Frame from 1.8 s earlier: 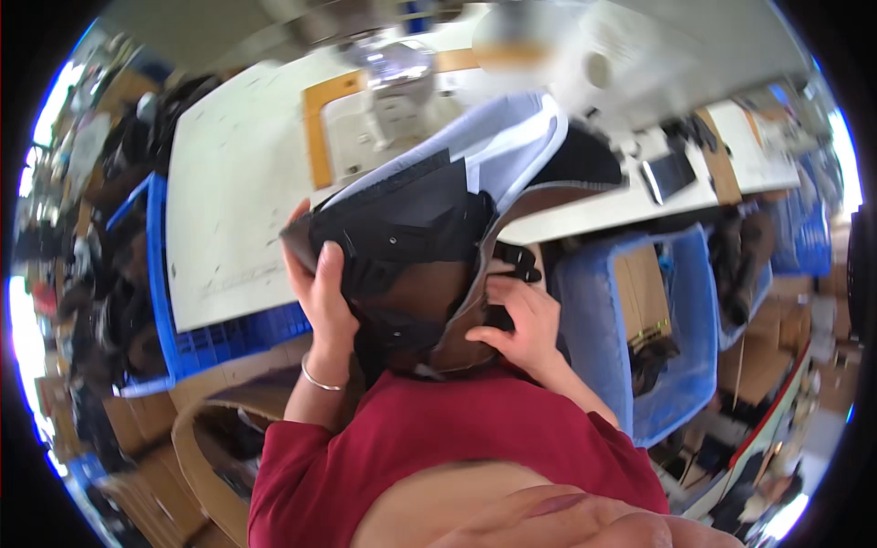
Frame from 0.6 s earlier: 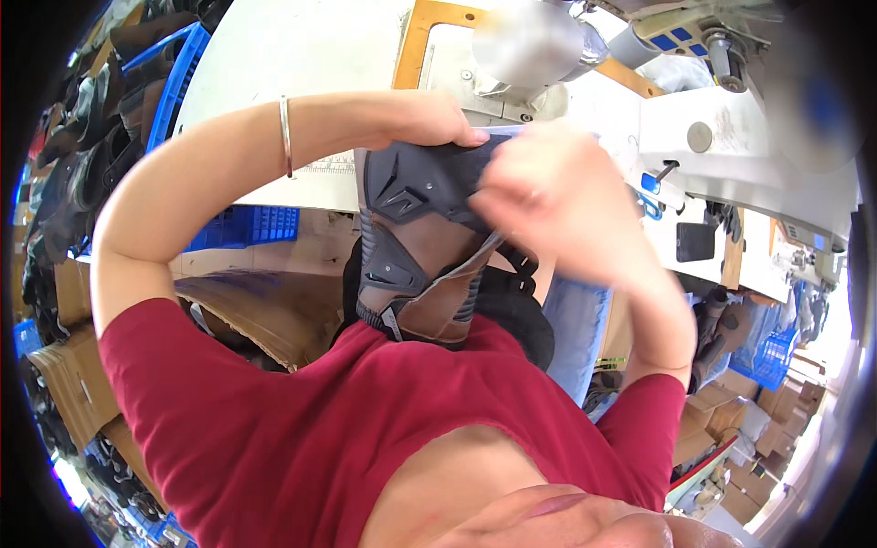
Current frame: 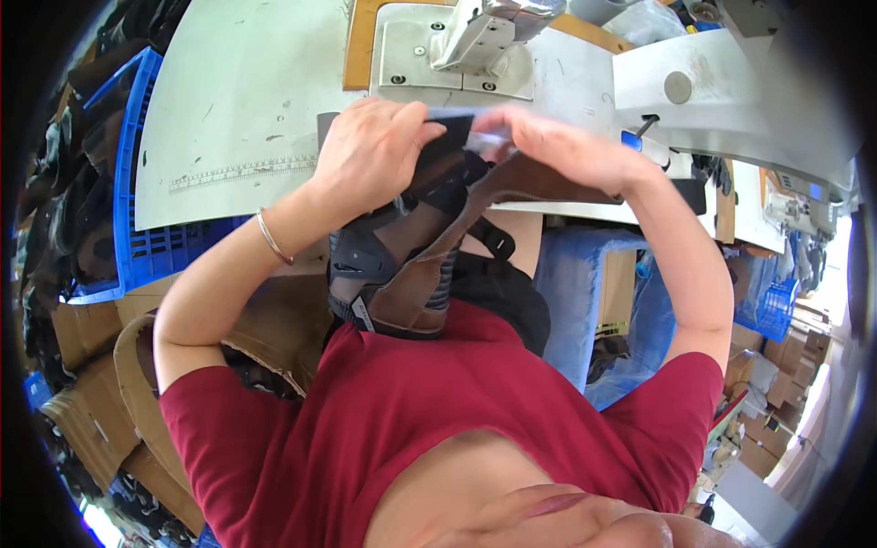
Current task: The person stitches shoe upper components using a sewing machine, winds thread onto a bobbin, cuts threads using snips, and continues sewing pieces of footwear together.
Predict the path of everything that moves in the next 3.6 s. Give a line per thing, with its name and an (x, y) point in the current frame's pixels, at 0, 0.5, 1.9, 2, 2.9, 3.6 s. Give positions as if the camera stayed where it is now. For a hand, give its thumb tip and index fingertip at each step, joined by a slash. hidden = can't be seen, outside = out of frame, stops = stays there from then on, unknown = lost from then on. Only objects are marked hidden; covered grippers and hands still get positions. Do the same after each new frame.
brown and black boot upper: (432, 230) (435, 231) (447, 157) (449, 149) (444, 123) (422, 119)
left hand: (429, 132)/(412, 130) (460, 138)/(433, 142) (475, 14)/(463, 27) outside/(475, 12) outside outside
right hand: (516, 137)/(484, 129) (522, 160)/(541, 138) (561, 26)/(547, 20) (556, 13)/(551, 9) (559, 1)/outside (583, 13)/(587, 0)

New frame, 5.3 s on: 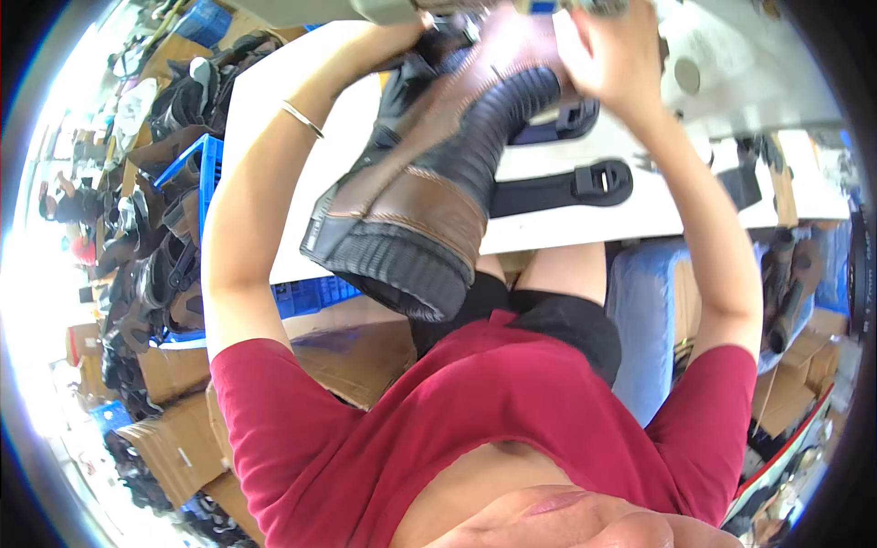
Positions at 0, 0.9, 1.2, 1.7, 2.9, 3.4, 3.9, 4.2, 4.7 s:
brown and black boot upper: (438, 158) (452, 158) (446, 158) (437, 156) (442, 145) (447, 146) (470, 153) (453, 144) (452, 141)
right hand: (579, 46)/(574, 25) (539, 110)/(501, 92) (530, 106)/(508, 86) (534, 106)/(506, 85) (531, 109)/(509, 84) (534, 111)/(513, 83) (548, 108)/(523, 83) (538, 106)/(508, 81) (537, 107)/(510, 82)

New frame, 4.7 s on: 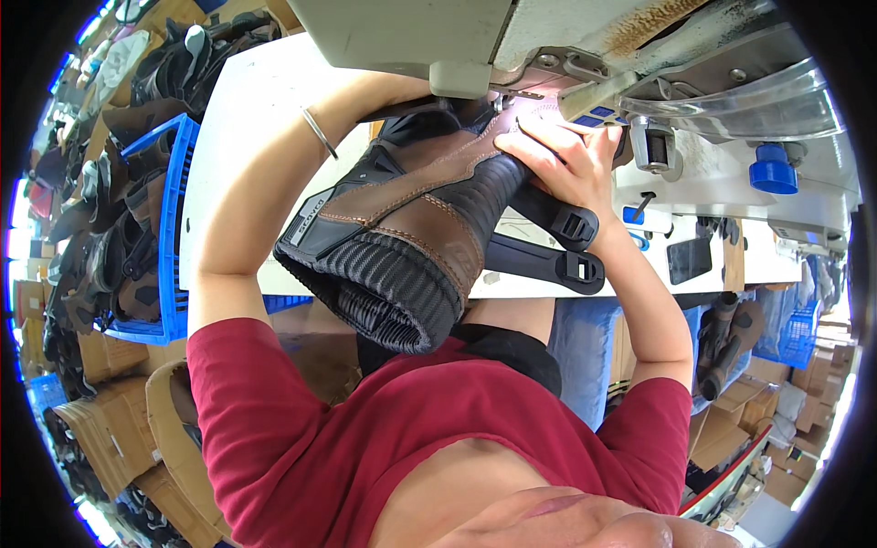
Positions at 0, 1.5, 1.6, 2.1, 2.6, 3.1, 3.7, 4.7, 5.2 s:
brown and black boot upper: (432, 192) (471, 201) (474, 201) (488, 201) (562, 180) (565, 155) (556, 151) stops
right hand: (518, 169)/(502, 145) (545, 161)/(526, 118) (547, 160)/(520, 122) (555, 160)/(534, 127) (597, 269)/(613, 231) (669, 139)/(672, 115) (840, 230)/(830, 214) (847, 212)/(841, 204) (847, 222)/(839, 216)

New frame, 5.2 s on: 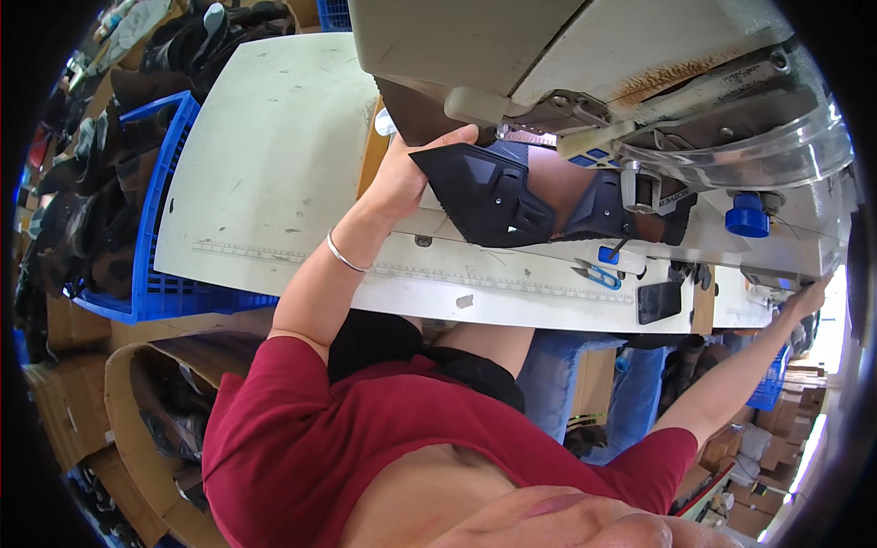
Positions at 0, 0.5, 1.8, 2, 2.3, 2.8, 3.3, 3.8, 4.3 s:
brown and black boot upper: (548, 185) (551, 182) (517, 166) stops
left hand: (469, 130)/(470, 117) (472, 135)/(476, 128) (449, 205)/(488, 165) (459, 202)/(494, 163) (470, 202)/(495, 165) (465, 203)/(493, 165) (463, 204)/(492, 166) (458, 199)/(496, 164) (471, 200)/(494, 169)
right hand: (825, 273)/(818, 268) (661, 238)/(693, 217) (607, 140)/(623, 114) (742, 295)/(756, 296) (806, 290)/(803, 280) (821, 281)/(822, 269) (818, 274)/(818, 265) (630, 270)/(663, 238) (569, 164)/(576, 157)

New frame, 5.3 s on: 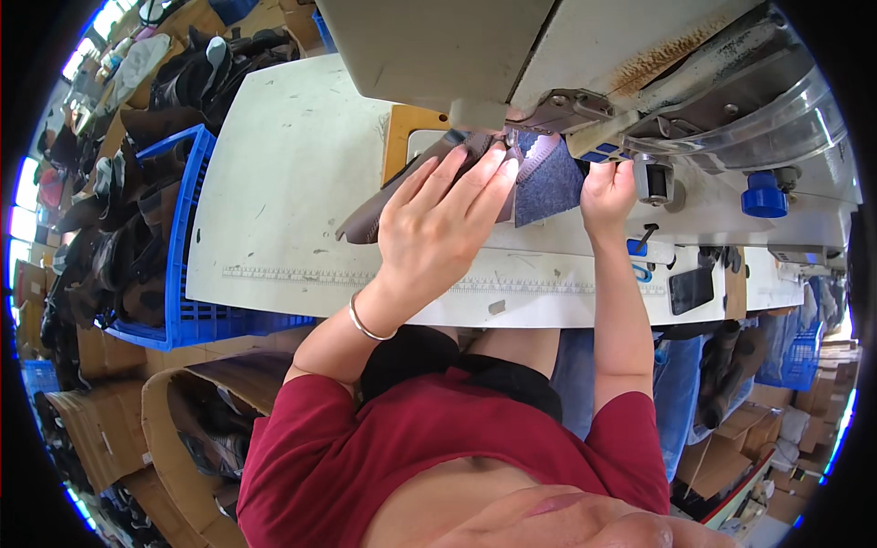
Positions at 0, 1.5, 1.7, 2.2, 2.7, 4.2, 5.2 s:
brown and black boot upper: (526, 164) (513, 157) (512, 155) (496, 152) (362, 101) hidden hidden
brown and black boot upper: hidden hidden hidden hidden hidden (612, 439) (702, 458)
left hand: (484, 191)/(504, 166) (465, 158)/(485, 151) (459, 155)/(481, 148) (448, 117)/(456, 99) (375, 129)/(373, 125) (435, 268)/(436, 249) (461, 297)/(473, 280)
right hand: (575, 163)/(588, 145) (587, 153)/(581, 157) (580, 156)/(581, 159) (574, 152)/(581, 141) (581, 155)/(567, 154) (594, 448)/(605, 453) (682, 478)/(682, 478)

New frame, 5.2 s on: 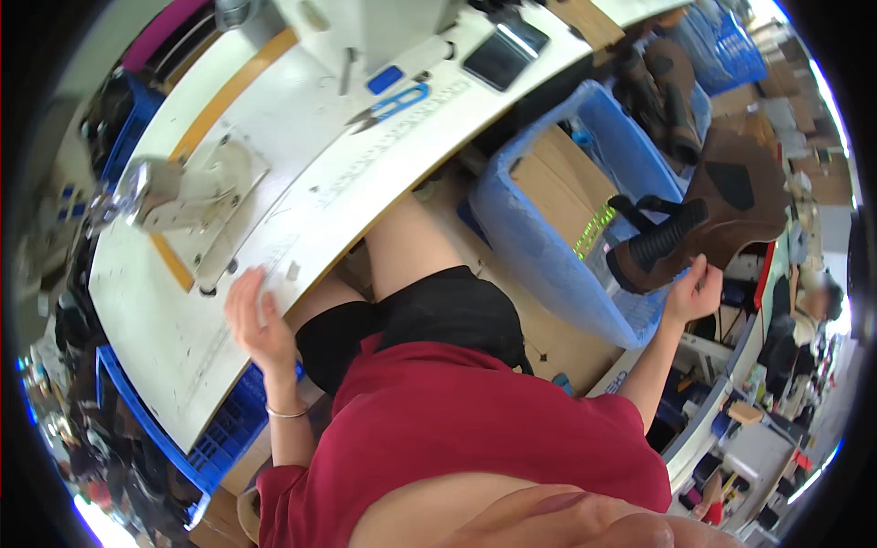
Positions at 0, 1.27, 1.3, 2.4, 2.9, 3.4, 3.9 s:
brown and black boot upper: (710, 212) (229, 356) (228, 357) (272, 322) (280, 321) (274, 322) (291, 320)
left hand: (264, 293)/(258, 272) (213, 388)/(201, 378) (217, 387)/(203, 378) (212, 299)/(198, 270) (219, 337)/(220, 313) (241, 326)/(246, 316) (239, 322)/(253, 307)
right hand: (700, 254)/(701, 254) (237, 349)/(216, 339) (217, 342)/(196, 329) (221, 270)/(222, 243) (217, 262)/(212, 244) (209, 257)/(250, 253) (283, 289)/(290, 271)

